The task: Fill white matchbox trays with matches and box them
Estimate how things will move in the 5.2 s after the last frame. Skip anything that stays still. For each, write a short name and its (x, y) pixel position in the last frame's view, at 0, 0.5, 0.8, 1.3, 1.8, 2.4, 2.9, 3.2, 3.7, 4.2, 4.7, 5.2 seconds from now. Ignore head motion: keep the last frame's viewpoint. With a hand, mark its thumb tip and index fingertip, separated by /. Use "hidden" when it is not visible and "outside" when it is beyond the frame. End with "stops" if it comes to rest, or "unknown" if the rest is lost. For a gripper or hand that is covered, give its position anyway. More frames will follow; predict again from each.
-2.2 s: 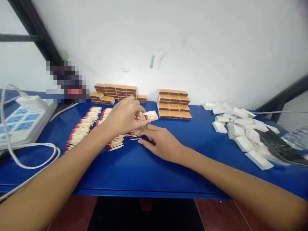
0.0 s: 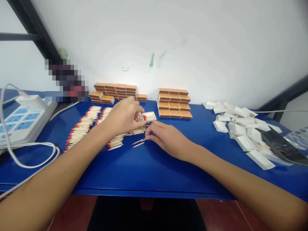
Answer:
white matchbox tray with matches: (149, 117) (149, 116) (149, 117) (149, 117) (150, 119) (153, 123) (151, 118) (148, 114) (149, 114) (147, 112) stops
small bunch of red-tipped matches: (139, 143) (139, 143) (138, 144) (138, 145) (152, 123) (153, 119) hidden hidden hidden hidden hidden hidden
left hand: (147, 122)/(141, 117) (147, 122)/(142, 118) (147, 122)/(141, 118) (146, 122)/(141, 118) (148, 125)/(142, 121) (151, 127)/(146, 123) (150, 125)/(145, 120) (147, 118)/(141, 116) (145, 117)/(142, 114) (144, 116)/(139, 116) stops
right hand: (147, 137)/(147, 138) (150, 138)/(153, 142) (144, 139)/(146, 142) (142, 142)/(144, 144) (157, 122)/(158, 124) (160, 118)/(159, 120) (157, 121)/(158, 122) (143, 138)/(143, 138) (140, 135)/(142, 136) (141, 133)/(141, 132) (144, 132)/(144, 133) (147, 138)/(148, 140)

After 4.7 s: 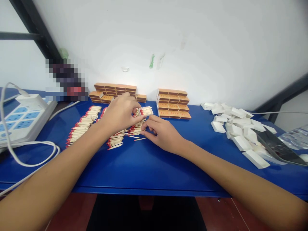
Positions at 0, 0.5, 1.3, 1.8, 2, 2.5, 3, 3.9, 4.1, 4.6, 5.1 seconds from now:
small bunch of red-tipped matches: (140, 139) (139, 139) (139, 141) (141, 141) (141, 142) (139, 144) (137, 142) (137, 143) (138, 143) (147, 135) (158, 120)
right hand: (144, 132)/(144, 133) (147, 138)/(148, 140) (144, 137)/(145, 139) (147, 136)/(148, 139) (147, 139)/(149, 142) (144, 143)/(148, 144) (141, 141)/(140, 142) (140, 140)/(143, 143) (141, 141)/(144, 143) (151, 133)/(152, 134) (162, 119)/(163, 120)

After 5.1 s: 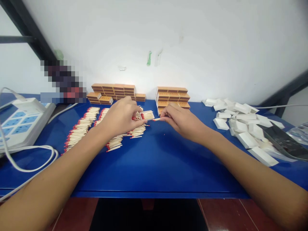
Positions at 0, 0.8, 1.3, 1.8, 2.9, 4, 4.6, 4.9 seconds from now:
white matchbox tray with matches: (147, 116) (155, 122) (154, 121) (155, 123) (149, 118) (146, 114) stops
left hand: (146, 121)/(140, 117) (153, 128)/(147, 124) (152, 127)/(148, 121) (152, 128)/(148, 123) (147, 123)/(141, 120) (144, 118)/(139, 115) stops
right hand: (162, 118)/(163, 119) (159, 118)/(160, 119) (160, 118)/(161, 119) (162, 117)/(163, 119) (166, 118)/(163, 120) (150, 129)/(151, 129) (145, 137)/(146, 139) (148, 134)/(147, 136)

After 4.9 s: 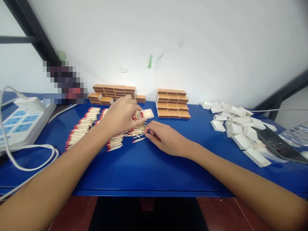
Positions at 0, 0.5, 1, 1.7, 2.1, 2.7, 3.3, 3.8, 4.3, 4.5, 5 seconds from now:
small bunch of red-tipped matches: (138, 140) (138, 140) (138, 140) (148, 136) (148, 138) (149, 140) (152, 137) (150, 136) (150, 136) (150, 136) (149, 138)
right hand: (148, 135)/(147, 137) (149, 136)/(146, 137) (145, 138)/(144, 140) (154, 133)/(156, 137) (152, 135)/(154, 139) (151, 139)/(154, 137) (158, 134)/(161, 137) (158, 133)/(162, 136) (155, 130)/(156, 133) (156, 131)/(157, 133) (152, 137)/(155, 139)

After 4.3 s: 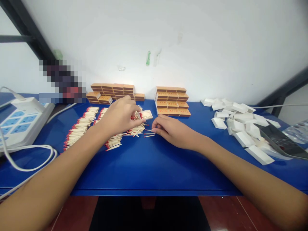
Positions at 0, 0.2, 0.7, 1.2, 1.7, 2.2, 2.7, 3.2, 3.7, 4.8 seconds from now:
white matchbox tray with matches: (146, 116) (146, 115) (146, 115) (146, 116) (146, 116) (155, 125) (155, 125) (155, 123) (154, 121) (145, 109)
small bunch of red-tipped matches: (150, 135) (150, 135) (148, 137) (148, 138) (151, 130) (154, 121) (154, 121) hidden hidden hidden
left hand: (144, 120)/(138, 117) (145, 120)/(138, 117) (144, 120)/(138, 117) (145, 121)/(136, 119) (146, 121)/(137, 119) (153, 130)/(148, 126) (153, 129)/(149, 124) (152, 129)/(150, 122) (152, 126)/(148, 121) (144, 113)/(138, 112)
right hand: (154, 129)/(155, 132) (156, 129)/(156, 131) (151, 135)/(154, 138) (151, 136)/(154, 139) (155, 127)/(157, 131) (159, 119)/(159, 122) (159, 120)/(159, 122) (154, 118)/(156, 120) (156, 114)/(155, 120) (140, 135)/(138, 134)

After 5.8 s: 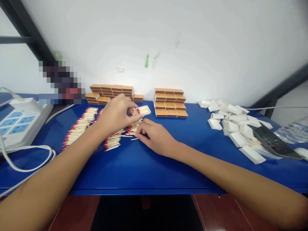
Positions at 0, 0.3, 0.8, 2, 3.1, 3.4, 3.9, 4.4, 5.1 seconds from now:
white matchbox tray with matches: (144, 111) (144, 112) (144, 112) (151, 123) (145, 112) (145, 114) (147, 119) (150, 122) (151, 125)
small bunch of red-tipped matches: (135, 139) (143, 141) (144, 140) (151, 120) hidden hidden hidden hidden hidden
small bunch of red-tipped matches: hidden hidden (140, 136) (140, 136) (140, 136) (139, 138) (150, 121) (150, 119) (151, 122)
left hand: (142, 115)/(137, 114) (143, 117)/(137, 115) (143, 117)/(136, 115) (148, 129)/(144, 123) (143, 117)/(136, 116) (144, 118)/(137, 117) (146, 125)/(141, 120) (149, 128)/(143, 123) (148, 129)/(145, 124)
right hand: (139, 134)/(140, 137) (146, 137)/(147, 140) (153, 138)/(154, 141) (158, 119)/(159, 121) (148, 132)/(149, 131) (145, 136)/(146, 138) (157, 119)/(158, 121) (156, 122)/(157, 124) (153, 123)/(156, 124)

